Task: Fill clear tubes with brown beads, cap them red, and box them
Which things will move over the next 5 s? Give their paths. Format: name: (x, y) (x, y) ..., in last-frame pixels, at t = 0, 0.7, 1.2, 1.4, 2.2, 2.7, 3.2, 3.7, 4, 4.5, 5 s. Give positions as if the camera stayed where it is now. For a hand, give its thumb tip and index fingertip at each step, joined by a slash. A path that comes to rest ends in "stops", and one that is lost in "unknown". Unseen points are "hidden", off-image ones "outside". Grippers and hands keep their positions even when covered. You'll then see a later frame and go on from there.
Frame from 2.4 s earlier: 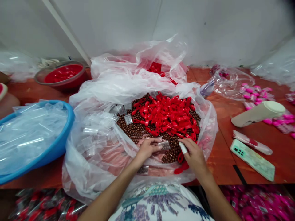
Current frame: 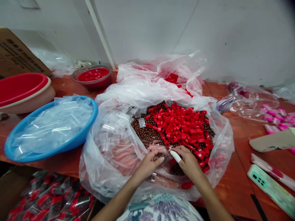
clear plastic tube: (163, 153) (164, 155) (166, 157) (165, 157) (165, 160) (161, 169) (160, 176) (159, 169) (158, 166) (142, 167) (142, 167)
red plastic cap: (171, 149) (172, 151) (172, 151) (170, 151) (164, 149) (161, 159) (161, 166) (162, 161) (162, 161) (150, 170) (150, 170)
left hand: (166, 159)/(168, 153) (165, 157)/(166, 150) (167, 159)/(169, 152) (168, 160)/(169, 154) (163, 152)/(167, 152) (163, 152)/(170, 158) (161, 158)/(167, 154) (160, 176)/(159, 164) (162, 162)/(167, 158) (87, 67)/(90, 68) (123, 134)/(126, 131)
right hand: (174, 153)/(170, 149) (173, 151)/(171, 144) (175, 155)/(171, 148) (175, 156)/(170, 150) (169, 165)/(170, 150) (164, 174)/(169, 155) (164, 180)/(163, 161) (169, 165)/(168, 161) (168, 166)/(164, 157) (182, 172)/(171, 163) (185, 169)/(174, 160)

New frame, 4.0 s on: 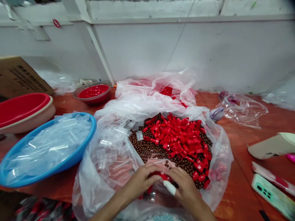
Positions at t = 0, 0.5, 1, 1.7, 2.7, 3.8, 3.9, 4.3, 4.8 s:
clear plastic tube: (158, 183) (140, 185) stops
red plastic cap: (161, 176) (148, 187) stops
clear plastic tube: hidden hidden hidden (147, 153) (181, 168) (164, 161) (164, 160) (162, 160) (160, 164)
left hand: (160, 178)/(165, 172) (88, 89)/(91, 88) (121, 149)/(124, 146) (148, 156)/(151, 148) (180, 171)/(184, 163) (168, 167)/(165, 156) (167, 167)/(165, 156) (163, 164)/(163, 155) (159, 162)/(162, 158)
right hand: (167, 182)/(162, 172) (183, 188)/(170, 178) (185, 185)/(174, 174) (193, 181)/(185, 171) (202, 175)/(195, 166) (185, 163)/(178, 154) (183, 159)/(176, 151) (179, 157)/(171, 152) (176, 159)/(175, 153)

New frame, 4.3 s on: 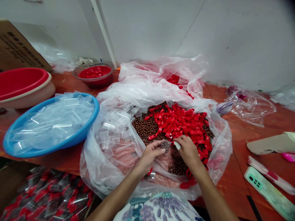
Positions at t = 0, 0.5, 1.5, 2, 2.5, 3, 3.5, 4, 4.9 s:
clear plastic tube: (165, 146) (162, 149) (167, 160) (164, 162) (167, 166) (166, 167) (170, 170) (170, 176) (169, 159)
red plastic cap: hidden (174, 147) (169, 153) (167, 154) (169, 157) (167, 159) (173, 165) (173, 172) (173, 155)
left hand: (166, 150)/(166, 142) (162, 148)/(164, 145) (164, 147)/(170, 150) (163, 148)/(168, 148) unknown
right hand: (180, 145)/(173, 141) (178, 147)/(177, 141) (168, 166)/(169, 150) (173, 163)/(178, 153) (166, 174)/(172, 152) (167, 173)/(170, 156) (170, 170)/(167, 160) (173, 175)/(168, 167) (173, 158)/(170, 150)

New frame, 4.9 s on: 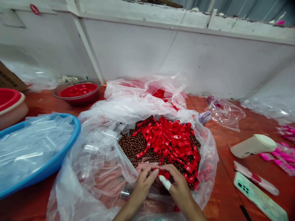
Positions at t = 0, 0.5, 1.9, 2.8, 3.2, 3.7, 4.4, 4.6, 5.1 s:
clear plastic tube: (159, 179) (144, 175) (147, 180) (150, 181) (148, 178) (150, 174) (153, 178) stops
red plastic cap: (163, 174) (153, 170) hidden hidden hidden hidden hidden hidden hidden
red plastic cap: hidden hidden hidden hidden (158, 148) (169, 161) (168, 165) (168, 164) (165, 167)
left hand: (158, 171)/(162, 168) (145, 171)/(150, 170) (151, 179)/(153, 176) (153, 181)/(156, 175) (153, 179)/(155, 171) (155, 175)/(157, 167) (158, 181)/(160, 172) (157, 181)/(159, 172) (155, 180)/(157, 172)
right hand: (163, 177)/(159, 169) (157, 175)/(153, 169) unknown

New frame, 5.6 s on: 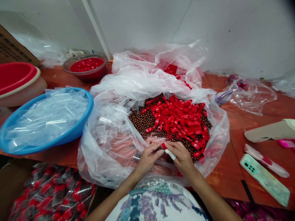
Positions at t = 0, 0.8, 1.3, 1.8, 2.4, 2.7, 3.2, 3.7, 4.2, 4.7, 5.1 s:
clear plastic tube: (159, 150) (158, 155) (160, 160) (158, 161) (150, 171) (143, 169) (144, 167) stops
red plastic cap: (164, 146) (162, 148) (161, 150) (159, 153) (151, 162) (147, 162) (150, 162) stops
clear plastic tube: hidden hidden hidden hidden hidden hidden (120, 131) (153, 139) (164, 138) (176, 142) (177, 141)
red plastic cap: hidden hidden hidden hidden hidden hidden hidden (198, 138) (197, 141) (201, 143) (202, 143)
left hand: (164, 151)/(167, 143) (158, 144)/(163, 138) (156, 144)/(163, 140) (157, 149)/(162, 142) (124, 135)/(121, 129) (126, 130)/(120, 123) (130, 136)/(119, 124) (154, 145)/(155, 135) (163, 142)/(168, 138) (175, 144)/(179, 139) (179, 147)/(181, 139)
right hand: (172, 152)/(164, 144) (167, 160)/(170, 145) (161, 165)/(163, 144) (160, 165)/(160, 149) (157, 166)/(149, 161) (150, 169)/(146, 165) (177, 137)/(171, 133) (198, 142)/(198, 136) (197, 145)/(197, 137) (202, 148)/(201, 140) (203, 148)/(203, 139)

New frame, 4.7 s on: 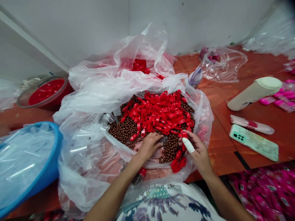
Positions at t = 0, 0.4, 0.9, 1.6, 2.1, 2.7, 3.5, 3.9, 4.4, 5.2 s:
clear plastic tube: (163, 141) (164, 140) (161, 141) (163, 143) (160, 144) (150, 151) (149, 155) (151, 156) (151, 160) (150, 164)
red plastic cap: (184, 136) (185, 136) (178, 137) (177, 138) (174, 138) (155, 145) (156, 148) (152, 147) (151, 151) (151, 153)
left hand: (162, 144)/(166, 137) (166, 146)/(166, 136) (164, 147)/(164, 135) (159, 146)/(165, 141) (165, 151)/(163, 140) (157, 157)/(156, 142) (156, 161)/(156, 144) (149, 154)/(154, 145) (145, 146)/(158, 145) (145, 148)/(158, 148)
right hand: (185, 141)/(184, 131) (185, 141)/(186, 131) (179, 142)/(179, 133) (179, 143)/(178, 133) (176, 143)/(175, 134) (162, 152)/(154, 142) (162, 148)/(156, 142) (156, 161)/(152, 143) (156, 164)/(149, 148) (151, 169)/(151, 148)

